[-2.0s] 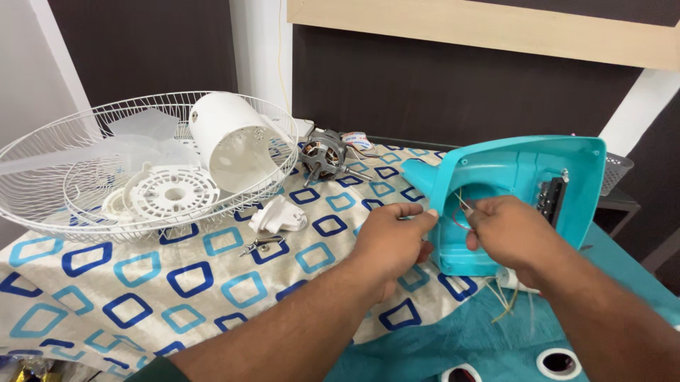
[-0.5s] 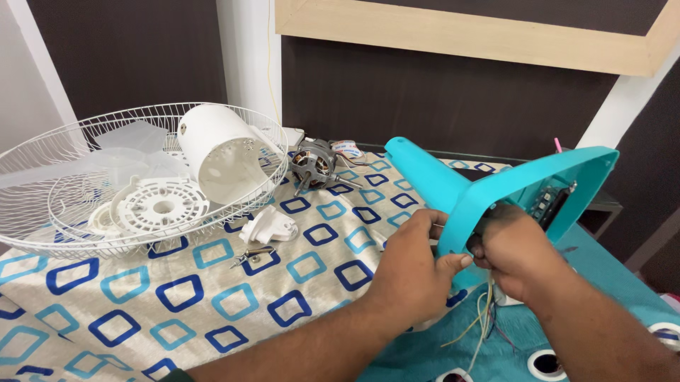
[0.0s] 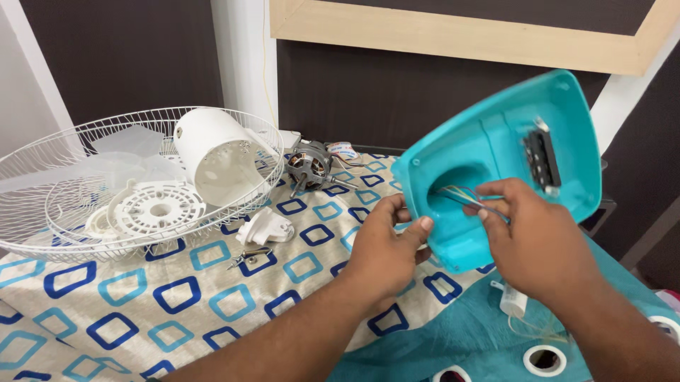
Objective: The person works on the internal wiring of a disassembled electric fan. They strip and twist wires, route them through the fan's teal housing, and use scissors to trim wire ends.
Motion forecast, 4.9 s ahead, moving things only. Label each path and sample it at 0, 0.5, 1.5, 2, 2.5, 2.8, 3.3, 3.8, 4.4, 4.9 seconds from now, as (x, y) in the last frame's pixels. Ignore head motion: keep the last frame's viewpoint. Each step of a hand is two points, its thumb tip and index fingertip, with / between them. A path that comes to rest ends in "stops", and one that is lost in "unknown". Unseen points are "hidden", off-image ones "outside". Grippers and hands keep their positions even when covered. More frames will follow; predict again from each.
teal fan base housing: (497, 164) (485, 148) (491, 152) (485, 155) (467, 144) (442, 141) (434, 166) (494, 181) (541, 221) (541, 221)
wire bundle with white capacitor: (478, 204) (453, 197) (481, 196) (468, 196) (483, 269) (447, 262) (450, 278) (453, 289) (462, 282) (458, 280)
left hand: (429, 220)/(418, 202) (414, 202)/(420, 202) (417, 202)/(416, 202) (411, 205)/(412, 203) (396, 205)/(405, 203) (396, 220)/(407, 214) (417, 251)/(433, 271) (411, 244)/(429, 275) (450, 237)/(455, 266) (449, 217)/(467, 255)
right hand: (484, 214)/(485, 190) (461, 208)/(467, 196) (481, 205)/(490, 201) (473, 197)/(474, 211) (461, 193)/(453, 197) (445, 190)/(433, 192) (436, 216)/(432, 208) (444, 241)/(436, 232) (454, 252)/(456, 235) (432, 286)/(430, 281)

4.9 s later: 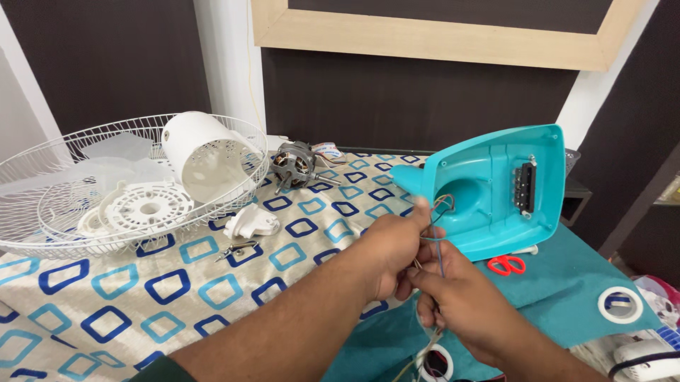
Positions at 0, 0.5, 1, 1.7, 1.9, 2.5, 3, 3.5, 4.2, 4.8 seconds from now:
wire bundle with white capacitor: (433, 260) (429, 275) (418, 279) (438, 271) (417, 266) (383, 285) (386, 289) (391, 289) (397, 251) (339, 258)
left hand: (424, 202)/(442, 237) (428, 201)/(443, 219) (436, 231)/(446, 253) (431, 214)/(449, 247) (419, 189)/(445, 224) (404, 210)/(407, 223) (422, 216)/(430, 241) (417, 215)/(412, 234) (409, 232)/(418, 256) (352, 198)/(369, 217)
right hand: (409, 266)/(409, 263) (407, 298)/(396, 292) (494, 184)/(467, 185) (459, 178)/(449, 186) (436, 193)/(428, 198) (436, 201)/(413, 201) (436, 202)/(428, 222) (440, 201)/(420, 205) (461, 193)/(446, 205) (413, 214)/(450, 198)

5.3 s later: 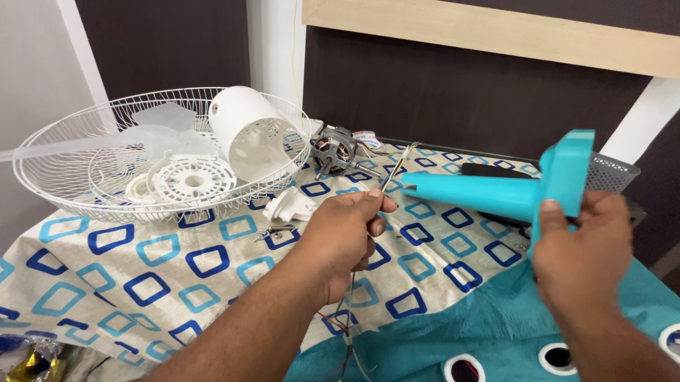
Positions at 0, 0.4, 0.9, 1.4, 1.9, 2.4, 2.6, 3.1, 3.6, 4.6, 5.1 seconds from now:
teal fan base housing: (537, 191) (574, 184) (584, 177) (583, 176) (584, 179) (583, 181) (578, 183) (572, 181) (568, 185) (526, 211) (530, 225)
wire bundle with white capacitor: (356, 260) (350, 262) (315, 255) (306, 254) (312, 243) (315, 243) (311, 243) (320, 240) (331, 260) (342, 292) (342, 295)
left hand: (375, 194)/(392, 213) (374, 193)/(390, 210) (379, 158)/(379, 175) (395, 144)/(392, 150) (411, 151)/(407, 160) (413, 156)/(410, 168) (404, 157)/(399, 161) (424, 154)/(411, 163) (405, 155)/(374, 134) (405, 226)/(390, 201) (403, 234)/(388, 199)
right hand: (550, 208)/(574, 202) (619, 189)/(639, 188) (642, 174)/(654, 171) (649, 181)/(656, 177) (655, 184)/(657, 176) (664, 186)/(661, 177) (668, 188)/(663, 178) (669, 179)/(663, 167) (663, 188)/(649, 181) (539, 217)/(524, 206) (541, 165)/(525, 162)

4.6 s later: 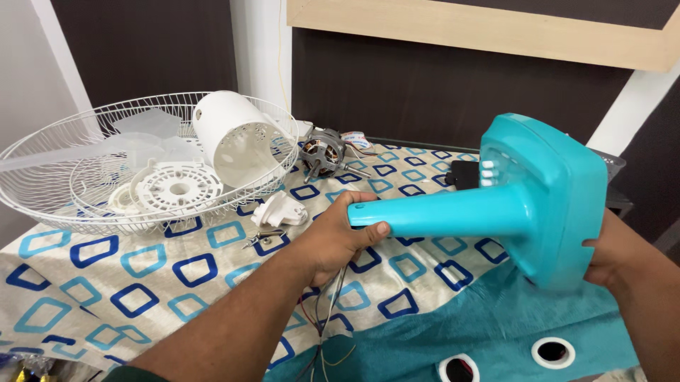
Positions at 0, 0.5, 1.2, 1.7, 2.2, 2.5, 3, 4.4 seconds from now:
teal fan base housing: (510, 208) (515, 222) (514, 224) (514, 212) (517, 209) (523, 206) (515, 208) (515, 208)
wire bundle with white capacitor: (331, 297) (332, 299) (314, 303) (328, 302) (339, 294) (339, 306) (340, 302) (352, 281)
left hand: (391, 228)/(377, 202) (390, 235)/(375, 201) (354, 246)/(365, 190) (369, 243)/(381, 201) (369, 180)/(390, 202) (372, 182)/(395, 204) (380, 252)/(366, 244) (362, 268)/(361, 270)
right hand: (525, 212)/(511, 202) (524, 162)/(509, 158) (558, 153)/(544, 154) (656, 128)/(637, 131) (388, 236)/(381, 256) (378, 241)/(371, 255) (387, 239)/(384, 246) (385, 230)/(382, 237)

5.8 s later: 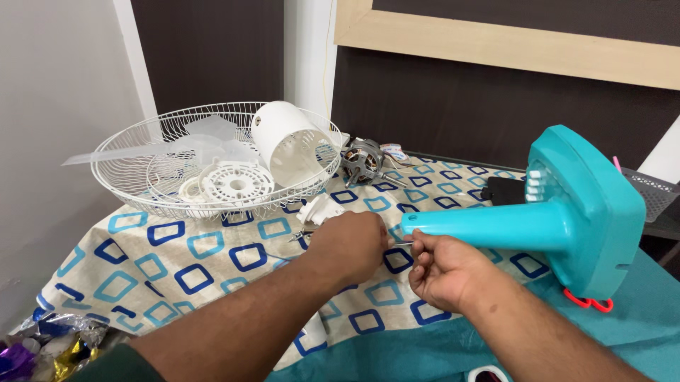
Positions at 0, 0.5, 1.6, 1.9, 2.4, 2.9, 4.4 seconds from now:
teal fan base housing: (552, 221) (543, 223) (535, 215) (513, 215) (517, 219) (528, 221) (541, 221)
wire bundle with white capacitor: (393, 245) (375, 247) (352, 278) (348, 281) (353, 280) (350, 275) (374, 243)
left hand: (391, 246)/(376, 241) (386, 239)/(386, 251) (427, 252)/(401, 188) (410, 239)/(394, 198) (414, 239)/(395, 196) (420, 247)/(400, 207) (389, 244)/(374, 216)
right hand: (417, 231)/(414, 239) (475, 222)/(466, 235) (476, 211)/(458, 224) (465, 230)/(446, 245) (583, 234)/(570, 245) (594, 235)/(579, 245) (613, 239)/(604, 241)

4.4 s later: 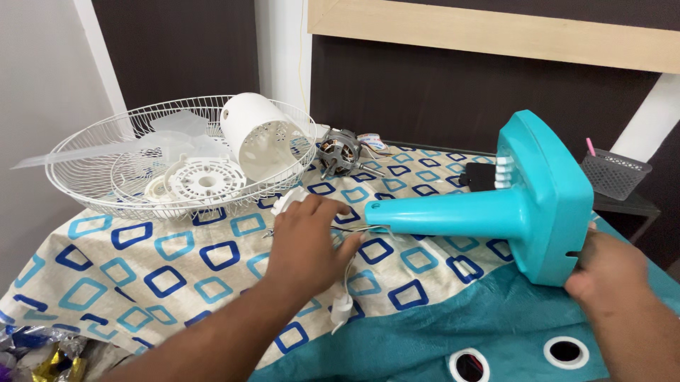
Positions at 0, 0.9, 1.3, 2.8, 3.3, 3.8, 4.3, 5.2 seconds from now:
wire bundle with white capacitor: (356, 236) (338, 226) (358, 215) (351, 216) (350, 216) (350, 214) (347, 217) (369, 213)
left hand: (363, 238)/(347, 209) (333, 261)/(320, 232) (339, 231)/(352, 214) (509, 300)/(500, 295) (562, 303)/(525, 312) (534, 318)/(517, 332) (449, 327)/(452, 321) (357, 236)/(356, 219)
right hand: (588, 223)/(580, 224) (605, 230)/(589, 228) (610, 229)/(592, 229) (584, 280)/(566, 287) (556, 287)/(541, 293) (572, 276)/(562, 288) (563, 280)/(562, 279) (391, 243)/(401, 229)

